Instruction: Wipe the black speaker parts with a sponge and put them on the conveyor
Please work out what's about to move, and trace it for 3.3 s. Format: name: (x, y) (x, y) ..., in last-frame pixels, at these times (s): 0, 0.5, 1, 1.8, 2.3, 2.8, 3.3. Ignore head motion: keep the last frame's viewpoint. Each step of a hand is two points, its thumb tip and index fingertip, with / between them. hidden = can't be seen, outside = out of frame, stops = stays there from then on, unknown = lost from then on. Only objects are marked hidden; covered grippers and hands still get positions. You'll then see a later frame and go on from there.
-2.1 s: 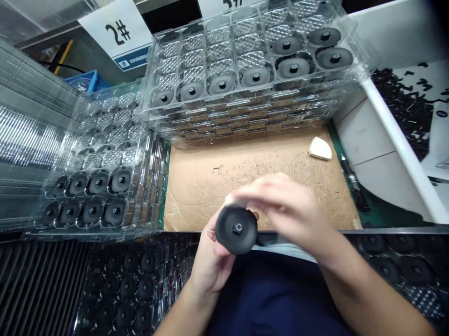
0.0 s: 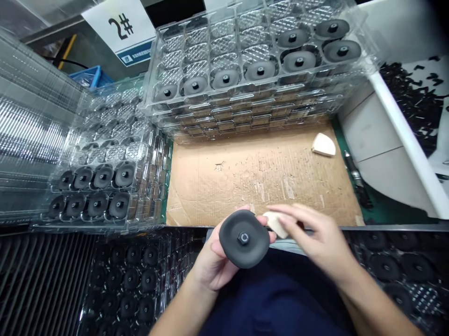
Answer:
black speaker part: (244, 239) (232, 229) (229, 217) (232, 232) (237, 235) (228, 232) (238, 228)
white triangular sponge: (276, 224) (225, 242) (273, 224) (245, 218) (240, 190) (255, 186) (255, 186)
left hand: (222, 246)/(247, 210) (234, 240)/(252, 216) (214, 221)/(232, 199) (227, 244)/(230, 205) (220, 240)/(244, 213) (201, 217)/(243, 211) (255, 246)/(206, 204)
right hand: (278, 223)/(264, 215) (254, 235)/(226, 233) (276, 224)/(266, 216) (255, 221)/(239, 216) (251, 193)/(233, 189) (263, 209)/(251, 210) (269, 224)/(269, 201)

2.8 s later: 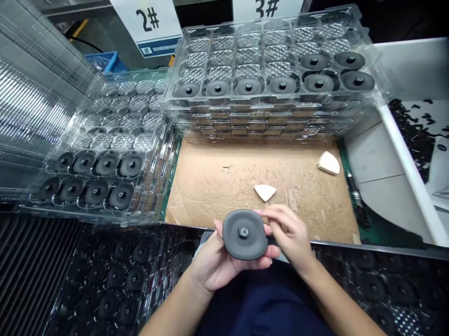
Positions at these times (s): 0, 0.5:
black speaker part: (244, 234) (254, 231)
left hand: (218, 216)/(259, 215) (264, 253)/(230, 203)
right hand: (271, 216)/(258, 216) (275, 231)/(283, 209)

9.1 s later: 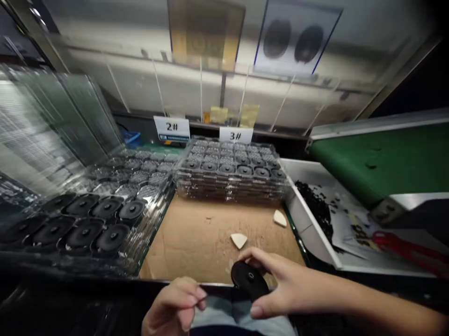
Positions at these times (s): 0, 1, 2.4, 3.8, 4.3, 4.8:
black speaker part: (250, 280) (214, 243) (230, 245) hidden (226, 249) (233, 251)
white triangular sponge: (239, 240) (236, 241) (223, 236) (225, 232) (248, 269) (219, 251)
right hand: (253, 328)/(236, 273) (238, 241)/(235, 238) (234, 235)/(218, 244) (236, 233)/(220, 243) (247, 270)/(240, 268) (233, 248)/(215, 254)

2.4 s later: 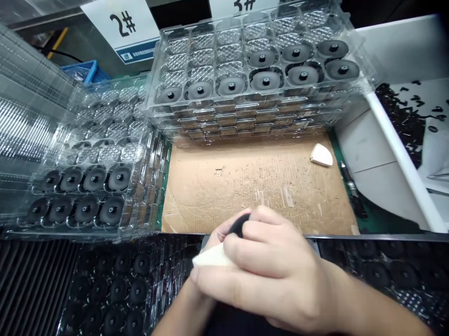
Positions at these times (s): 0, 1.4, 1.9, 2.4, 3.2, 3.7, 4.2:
black speaker part: (239, 227) hidden (231, 243) (244, 234) (252, 229) (241, 236) (241, 250)
white triangular sponge: (213, 258) (220, 237) (268, 232) (211, 274) (296, 208) (242, 265) (264, 200)
right hand: (238, 250)/(212, 249) (242, 241)/(217, 246) (268, 231)/(259, 226) (240, 259)/(211, 259) (291, 215)/(281, 195) (255, 259)/(232, 251) (267, 201)/(252, 193)

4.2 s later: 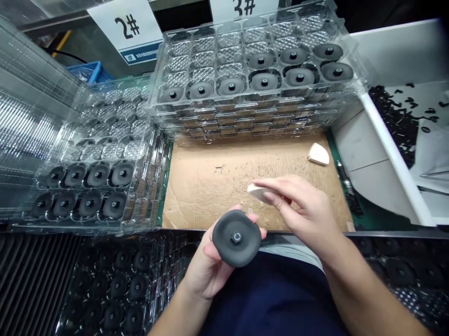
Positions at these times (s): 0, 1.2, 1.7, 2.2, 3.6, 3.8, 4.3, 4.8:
black speaker part: (236, 238) (243, 241) (234, 219) (231, 217) (242, 244) (240, 227) (238, 227) (234, 228)
white triangular sponge: (260, 193) (223, 221) (270, 198) (224, 241) (229, 218) (253, 253) (233, 226) (298, 213)
left hand: (214, 246)/(240, 209) (228, 243)/(247, 205) (221, 230)/(230, 198) (230, 238)/(233, 201) (233, 249)/(244, 214) (233, 252)/(233, 203) (237, 258)/(233, 201) (233, 251)/(230, 202)
right hand: (263, 194)/(249, 187) (256, 222)/(228, 223) (264, 205)/(253, 193) (240, 240)/(219, 231) (262, 237)/(237, 226) (267, 255)/(245, 236) (249, 236)/(227, 224) (298, 215)/(293, 198)

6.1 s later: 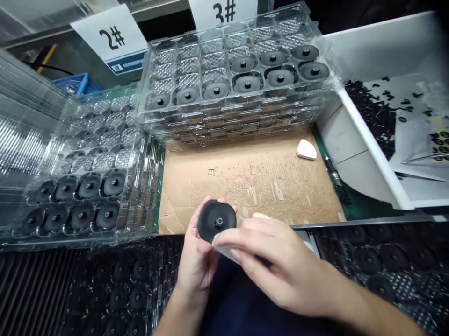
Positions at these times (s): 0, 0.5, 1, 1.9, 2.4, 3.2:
black speaker part: (217, 222) (241, 238) (233, 232) (217, 220) (222, 225) (231, 227)
white triangular sponge: (227, 250) (232, 206) (240, 195) (251, 232) (268, 192) (268, 191)
left hand: (225, 234)/(219, 202) (232, 241)/(238, 205) unknown
right hand: (227, 239)/(206, 234) (255, 229)/(233, 225) (251, 207)/(232, 200) (252, 217)/(238, 214) (269, 194)/(259, 187) (284, 225)/(279, 233)

